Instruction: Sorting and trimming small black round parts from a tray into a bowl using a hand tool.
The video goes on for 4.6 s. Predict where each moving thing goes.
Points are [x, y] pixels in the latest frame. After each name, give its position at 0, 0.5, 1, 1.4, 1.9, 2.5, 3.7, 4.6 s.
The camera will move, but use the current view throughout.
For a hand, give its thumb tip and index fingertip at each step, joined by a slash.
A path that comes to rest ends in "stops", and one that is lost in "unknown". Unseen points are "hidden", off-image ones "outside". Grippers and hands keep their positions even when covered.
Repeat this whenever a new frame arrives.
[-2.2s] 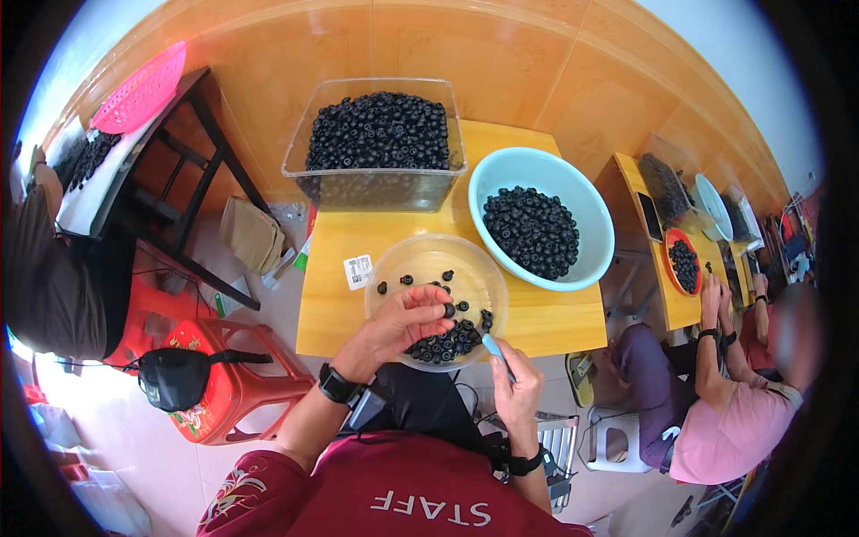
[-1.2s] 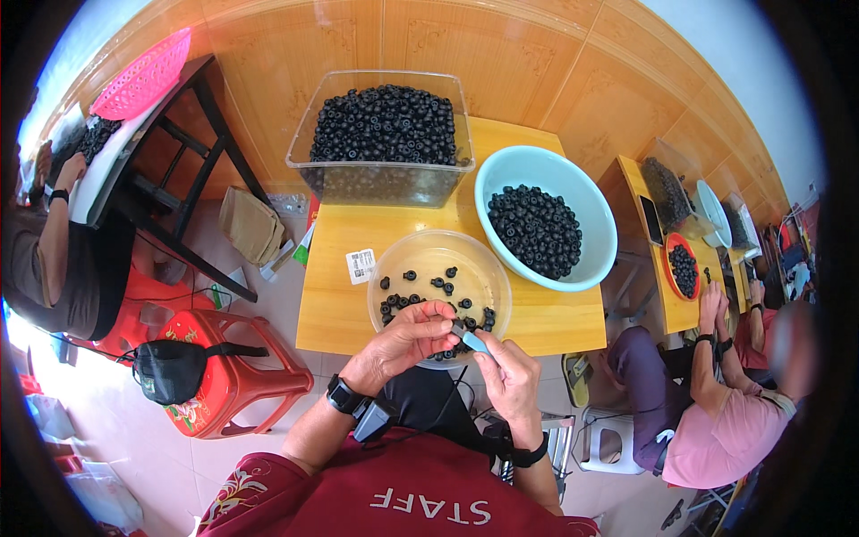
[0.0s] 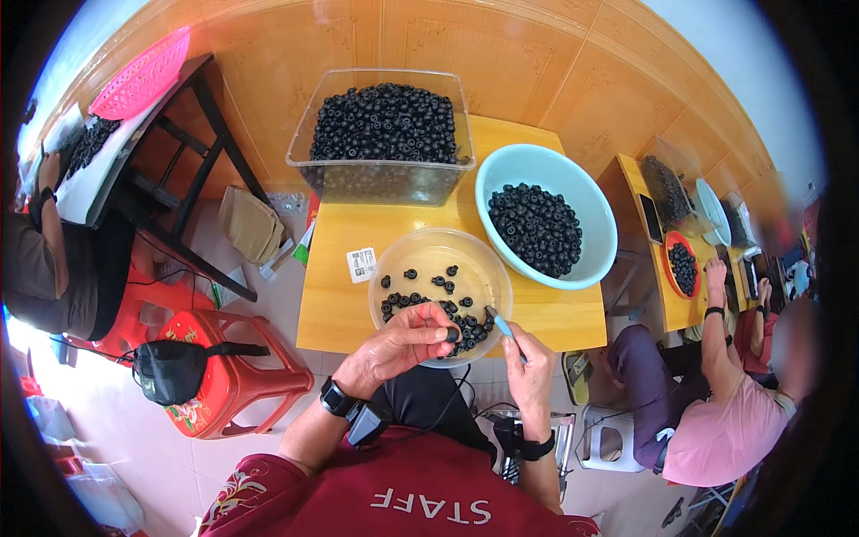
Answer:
light blue craft knife: [507, 332] [514, 363] [444, 343] [387, 380] [343, 399] [345, 403] [347, 413] [353, 414]
left hand: [440, 332]/[442, 324] [534, 233]/[534, 215] [447, 357]/[453, 342] [395, 357]/[421, 351] [337, 373]/[368, 370] [342, 378]/[372, 377] [349, 390]/[376, 391] [354, 392]/[380, 393]
right hand: [507, 339]/[509, 325] [514, 369]/[519, 356] [455, 365]/[462, 335] [442, 413]/[454, 386] [492, 473]/[487, 477] [492, 470]/[483, 470] [487, 488]/[489, 471] [482, 488]/[482, 483]

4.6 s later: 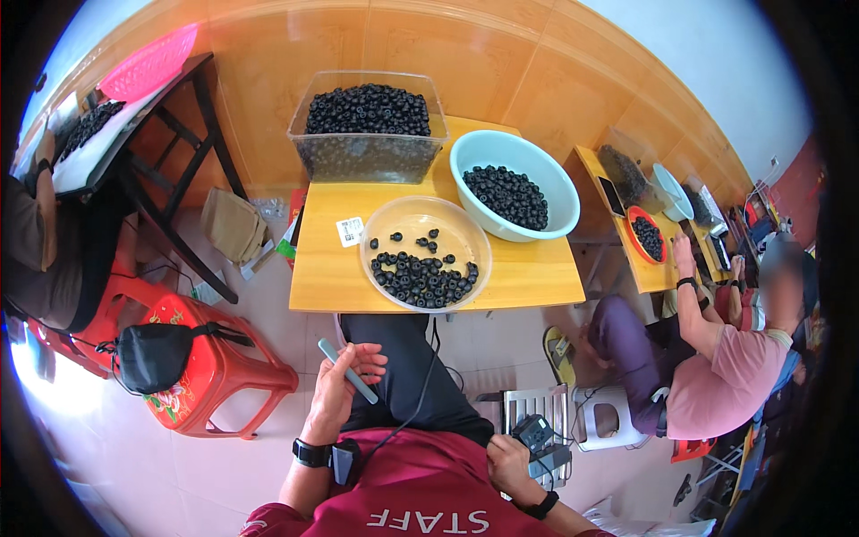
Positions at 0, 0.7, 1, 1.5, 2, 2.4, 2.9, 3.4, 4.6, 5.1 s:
light blue craft knife: [348, 371] [419, 348] [438, 346] [440, 343] [430, 339] [410, 342] [419, 329] [432, 333] [412, 332] [410, 341]
white paper tissue: hidden [514, 385] [483, 365] [483, 359] [487, 350] [497, 333] [501, 338] [477, 342] [478, 350] hidden
left hand: [349, 343]/[374, 349] [456, 357]/[467, 344] [482, 362]/[481, 342] [476, 350]/[479, 348] [470, 344]/[469, 340] [456, 348]/[459, 342] [458, 336]/[457, 314] [476, 345]/[469, 346] [438, 339]/[446, 324] [439, 343]/[439, 336]
right hand: [486, 459]/[485, 452] [523, 364]/[514, 365] [497, 348]/[489, 346] [502, 352]/[503, 340] [534, 337]/[528, 325] [537, 332]/[524, 323] [544, 326]/[528, 315] [474, 360]/[501, 305] [503, 362]/[493, 348] [628, 486]/[594, 497]

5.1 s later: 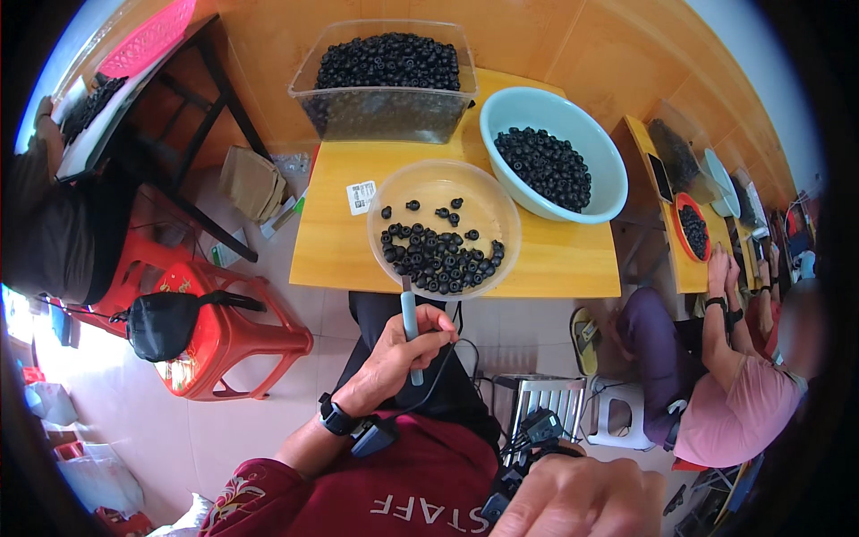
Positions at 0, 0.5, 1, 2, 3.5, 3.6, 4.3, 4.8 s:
light blue craft knife: [411, 332] [407, 335] [404, 336] [402, 341] [396, 335] [397, 332] [399, 334] [395, 342]
white paper tissue: hidden hidden [481, 524] hidden [397, 483] [408, 445] [415, 340] [382, 435]
left hand: [443, 337]/[445, 328] [441, 338]/[443, 332] [436, 340]/[440, 334] [435, 343]/[436, 339] [429, 340]/[429, 335] [429, 342]/[431, 335] [433, 338]/[440, 331] [424, 340]/[427, 336]
right hand: outside outside outside outside [492, 482]/[463, 484] [487, 449]/[454, 455] [449, 318]/[427, 315] [440, 393]/[406, 394]

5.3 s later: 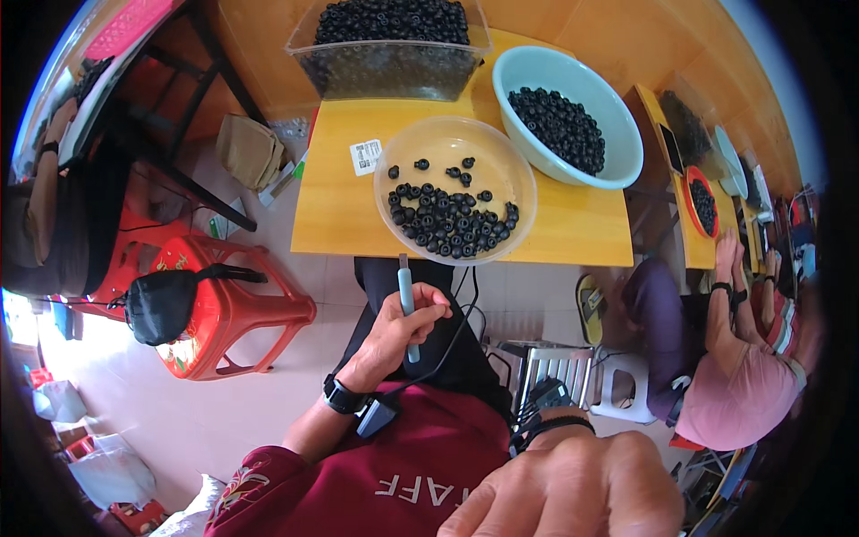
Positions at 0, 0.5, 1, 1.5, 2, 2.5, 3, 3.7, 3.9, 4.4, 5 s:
light blue craft knife: [408, 309] [409, 310] [408, 309] [406, 308] [382, 299] [403, 290] [421, 261] [400, 241] [400, 248] [398, 253] [397, 258]
white paper tissue: [441, 476] [483, 525] [481, 525] [478, 525] [471, 312] [469, 293] [481, 285] [676, 361] hidden hidden hidden
left hand: [440, 307]/[442, 303] [445, 309]/[445, 306] [442, 309]/[444, 306] [438, 307]/[440, 303] [414, 294]/[437, 282] [456, 303]/[451, 293] [469, 276]/[461, 271] [441, 241]/[456, 237] [438, 245]/[450, 245] [436, 253]/[445, 253] [435, 257]/[444, 258]
right hand: [620, 513]/[603, 531] outside unknown

